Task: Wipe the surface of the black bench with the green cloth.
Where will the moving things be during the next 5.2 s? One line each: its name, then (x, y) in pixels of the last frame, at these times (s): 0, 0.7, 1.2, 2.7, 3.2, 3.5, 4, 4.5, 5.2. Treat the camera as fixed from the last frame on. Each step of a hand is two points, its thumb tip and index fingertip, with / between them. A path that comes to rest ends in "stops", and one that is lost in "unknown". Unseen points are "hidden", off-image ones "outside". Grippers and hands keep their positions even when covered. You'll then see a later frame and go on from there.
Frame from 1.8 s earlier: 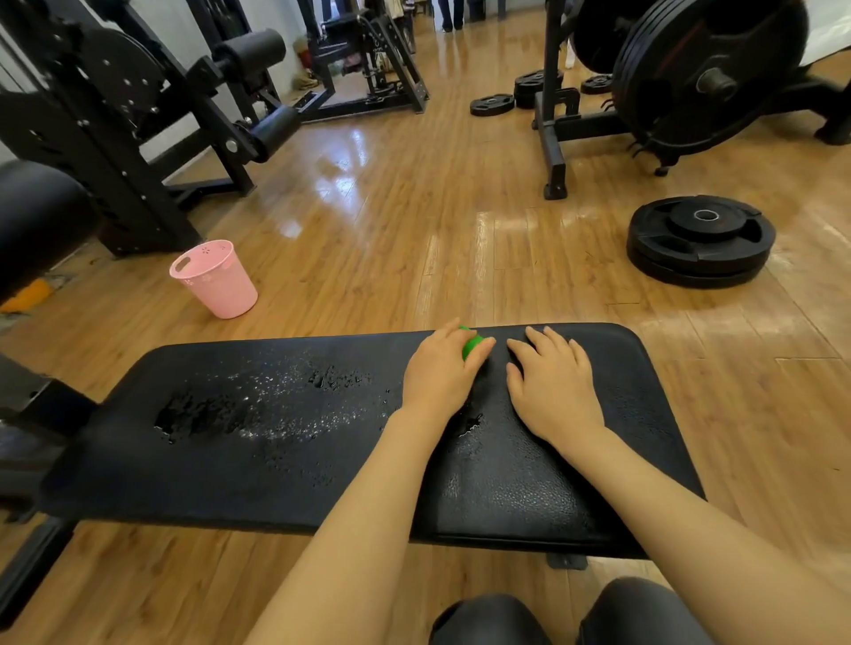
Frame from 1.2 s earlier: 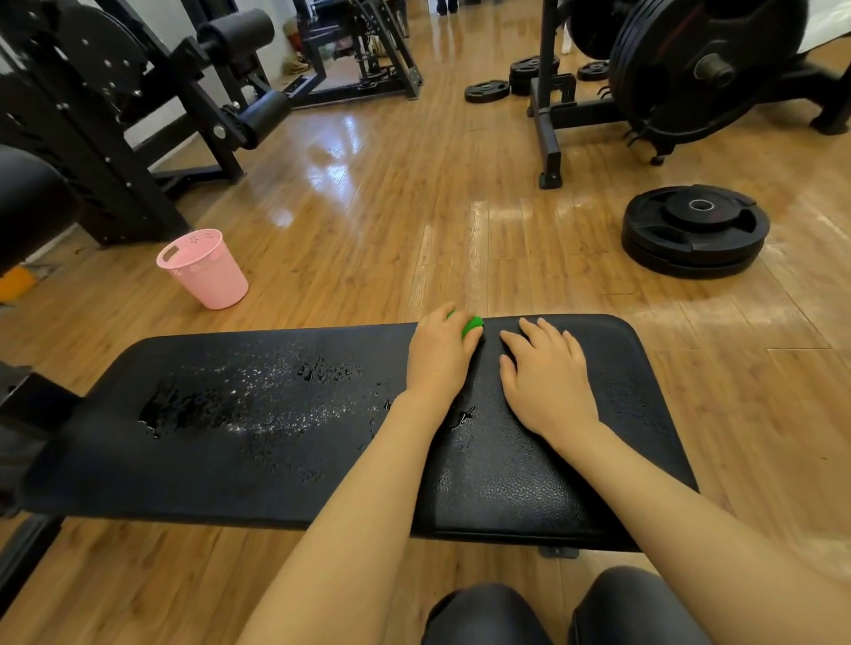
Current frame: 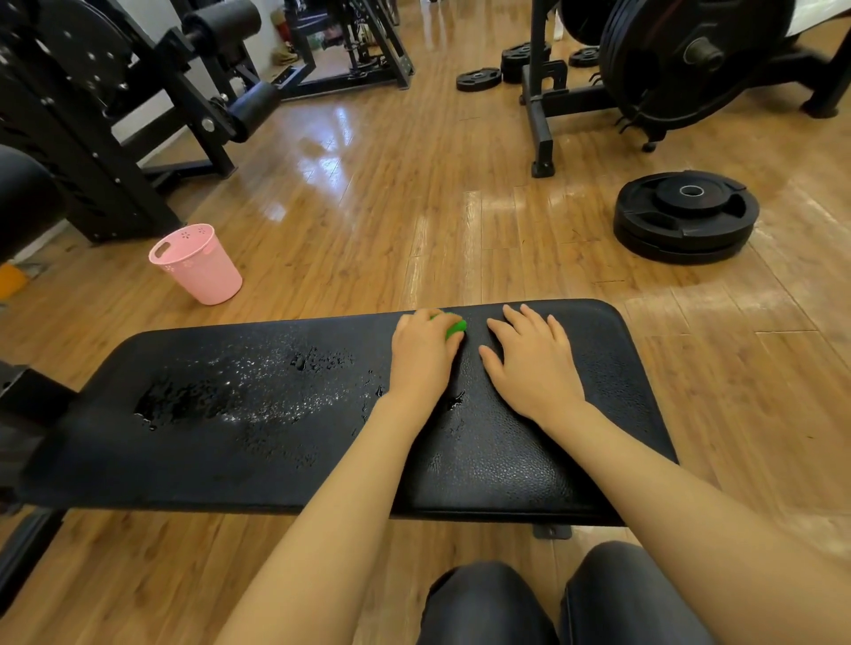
green cloth: (456, 327) (438, 317) (429, 354) (407, 337) (392, 357) (387, 318) (380, 387) (382, 375) (400, 402)
left hand: (457, 329)/(455, 317) (440, 320)/(440, 310) (431, 363)/(430, 346) (407, 346)/(405, 334) (392, 366)/(392, 353) (387, 323)/(387, 316) (380, 399)/(380, 383) (384, 386)/(382, 367) (401, 413)/(397, 394)
right hand: (485, 342)/(492, 313) (482, 345)/(486, 318) (481, 349)/(485, 323) (481, 345)/(478, 322) (480, 345)/(478, 322) (480, 345)/(478, 322) (481, 345)/(479, 321) (494, 361)/(493, 336) (495, 359)/(493, 334)

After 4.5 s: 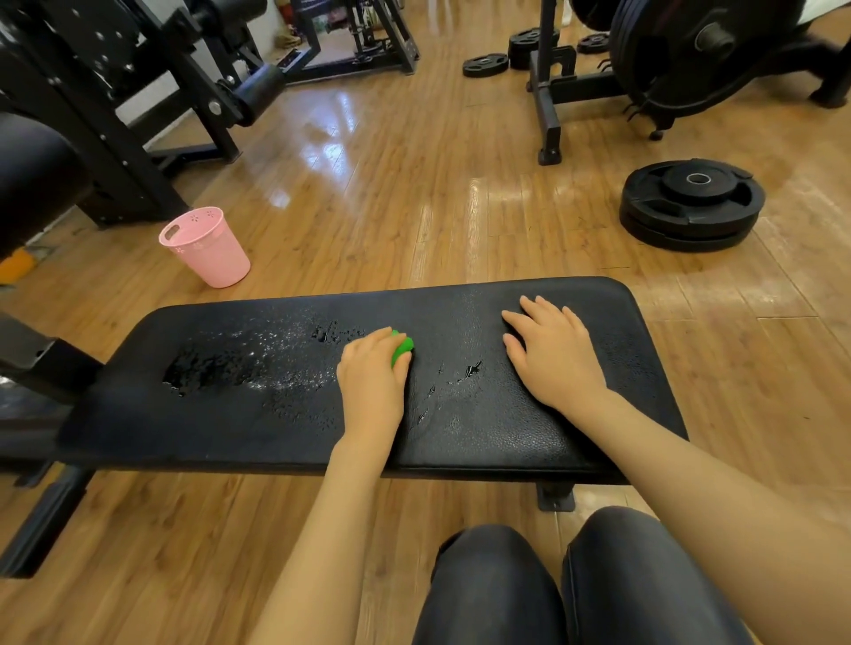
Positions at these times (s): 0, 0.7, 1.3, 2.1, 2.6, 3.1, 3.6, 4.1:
green cloth: (402, 346) (419, 371) (431, 365) (447, 365) (458, 365) (471, 335) (480, 338) (485, 412)
left hand: (403, 356)/(401, 339) (420, 381)/(416, 363) (433, 377)/(429, 358) (448, 370)/(446, 355) (457, 377)/(455, 360) (473, 342)/(471, 328) (480, 345)/(478, 336) (492, 427)/(490, 406)
right hand: (509, 333)/(507, 310) (510, 332)/(508, 309) (510, 332)/(508, 309) (511, 332)/(507, 309) (511, 332)/(507, 309) (510, 332)/(506, 309) (510, 332)/(506, 309) (520, 364)/(511, 342)

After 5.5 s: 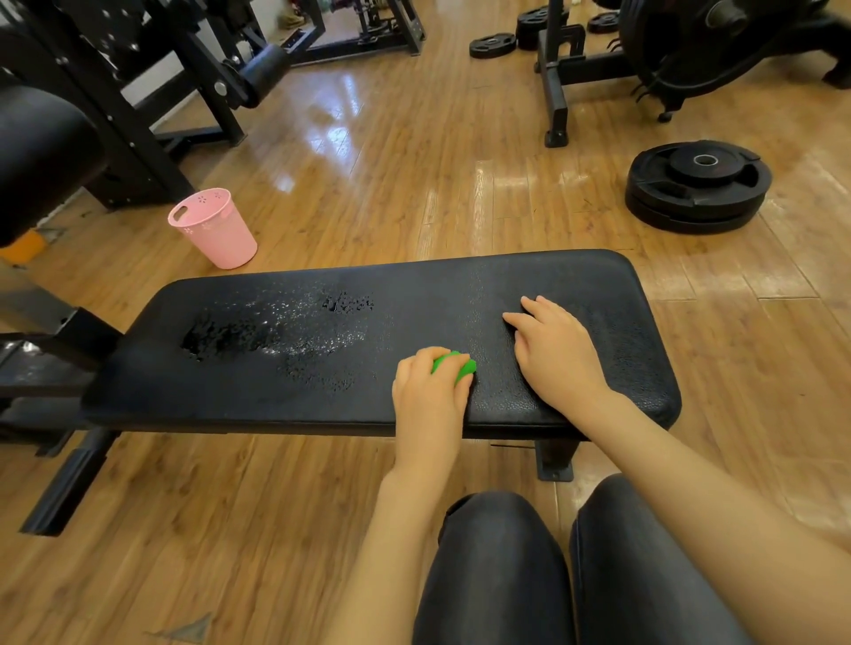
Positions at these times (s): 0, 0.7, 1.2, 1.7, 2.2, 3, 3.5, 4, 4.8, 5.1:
green cloth: (461, 364) (440, 358) (419, 359) (411, 335) (397, 349) (359, 313) (380, 256) (371, 281) (358, 270) (350, 303)
left hand: (463, 379)/(462, 362) (442, 371)/(441, 354) (422, 372)/(421, 355) (412, 345)/(413, 333) (397, 359)/(396, 346) (362, 314)/(361, 300) (381, 257)/(382, 251) (373, 284)/(374, 275) (361, 274)/(362, 268) (353, 309)/(355, 295)
right hand: (522, 333)/(513, 316) (491, 330)/(491, 313) (464, 339)/(461, 320) (463, 338)/(461, 318) (464, 339)/(461, 319) (415, 306)/(414, 288) (399, 298)/(407, 277) stops

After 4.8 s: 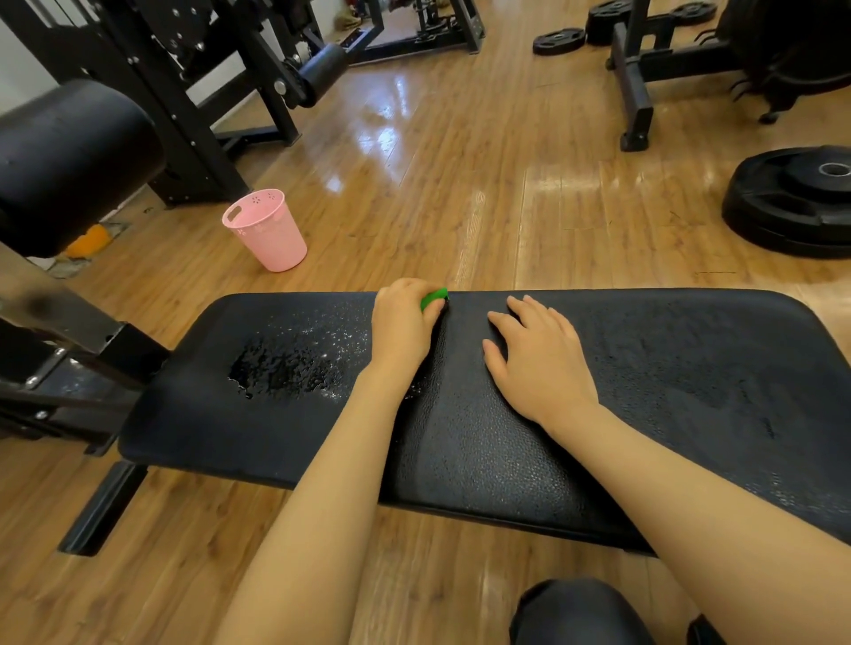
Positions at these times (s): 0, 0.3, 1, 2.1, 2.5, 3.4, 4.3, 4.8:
green cloth: (433, 297) (426, 339) (405, 339) (392, 309) (381, 300) (353, 388) (384, 349) (398, 358)
left hand: (438, 302)/(438, 294) (429, 347)/(431, 328) (409, 345)/(411, 329) (394, 312)/(396, 301) (384, 302)/(384, 292) (357, 402)/(358, 381) (386, 355)/(389, 339) (399, 367)/(403, 352)

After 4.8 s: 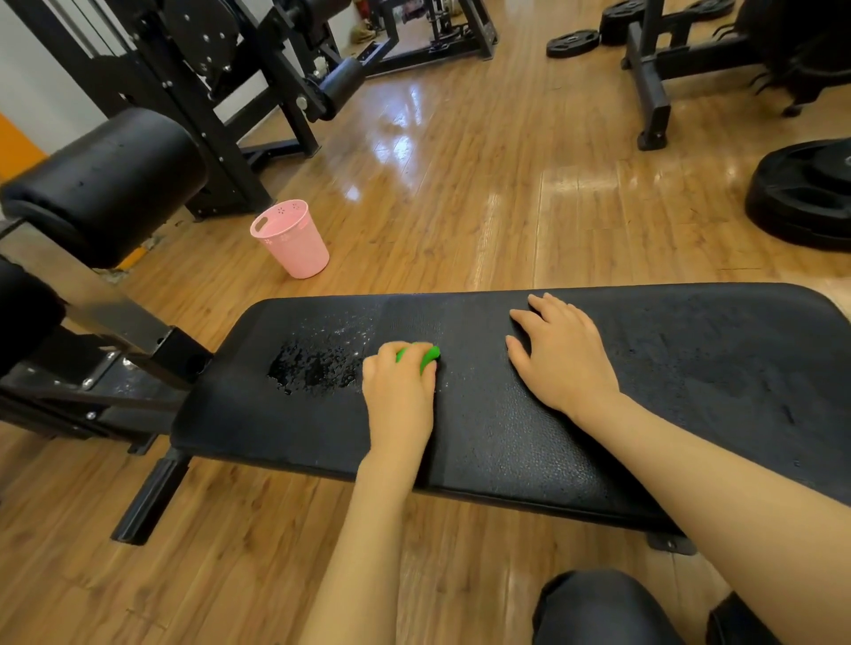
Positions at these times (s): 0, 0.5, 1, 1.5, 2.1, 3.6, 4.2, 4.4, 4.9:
green cloth: (425, 355) (434, 373) (440, 402) (458, 375) (478, 361) (435, 397) (409, 398) (407, 394) (382, 387)
left hand: (427, 364)/(429, 350) (435, 383)/(438, 367) (446, 416)/(448, 398) (464, 388)/(465, 372) (483, 369)/(484, 355) (439, 408)/(440, 391) (412, 410)/(414, 394) (409, 406)/(410, 388) (384, 396)/(386, 381)
right hand: (511, 336)/(517, 312) (511, 336)/(517, 311) (512, 338)/(518, 313) (511, 338)/(517, 313) (512, 337)/(518, 313) (511, 371)/(508, 348) (511, 370)/(506, 346) (511, 370)/(507, 347) (513, 373)/(510, 351)

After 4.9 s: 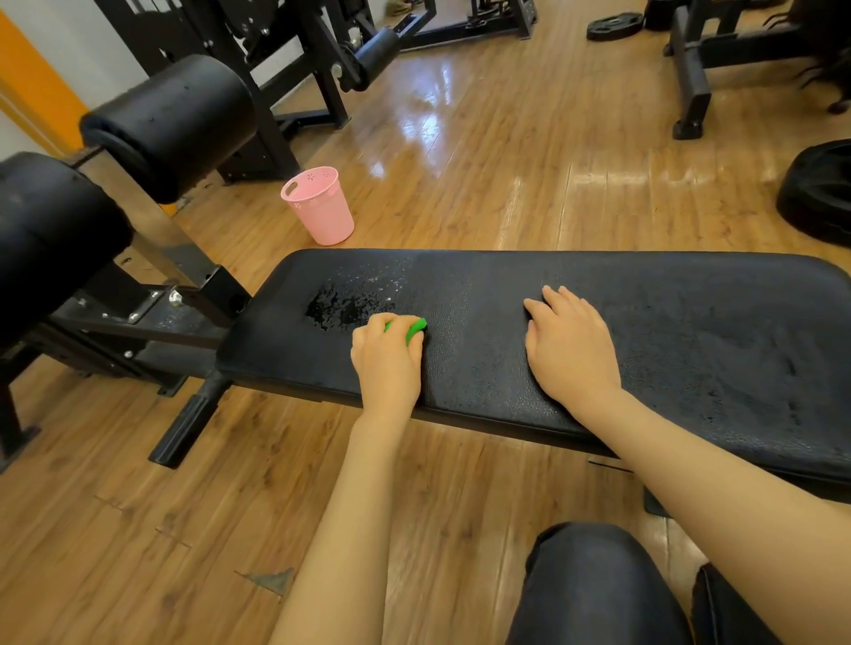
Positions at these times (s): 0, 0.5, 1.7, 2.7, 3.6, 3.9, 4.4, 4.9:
green cloth: (412, 327) (395, 356) (382, 350) (394, 296) (390, 269) (391, 249) (371, 263) (358, 290)
left hand: (414, 334)/(416, 322) (397, 364)/(401, 351) (385, 359)/(388, 347) (393, 303)/(400, 290) (390, 273)/(396, 262) (390, 251)/(396, 242) (370, 269)/(377, 258) (359, 298)/(364, 284)
right hand: (536, 322)/(534, 304) (535, 320)/(533, 302) (429, 286)/(442, 262) (425, 285)/(438, 261) (418, 283)/(436, 256) stops

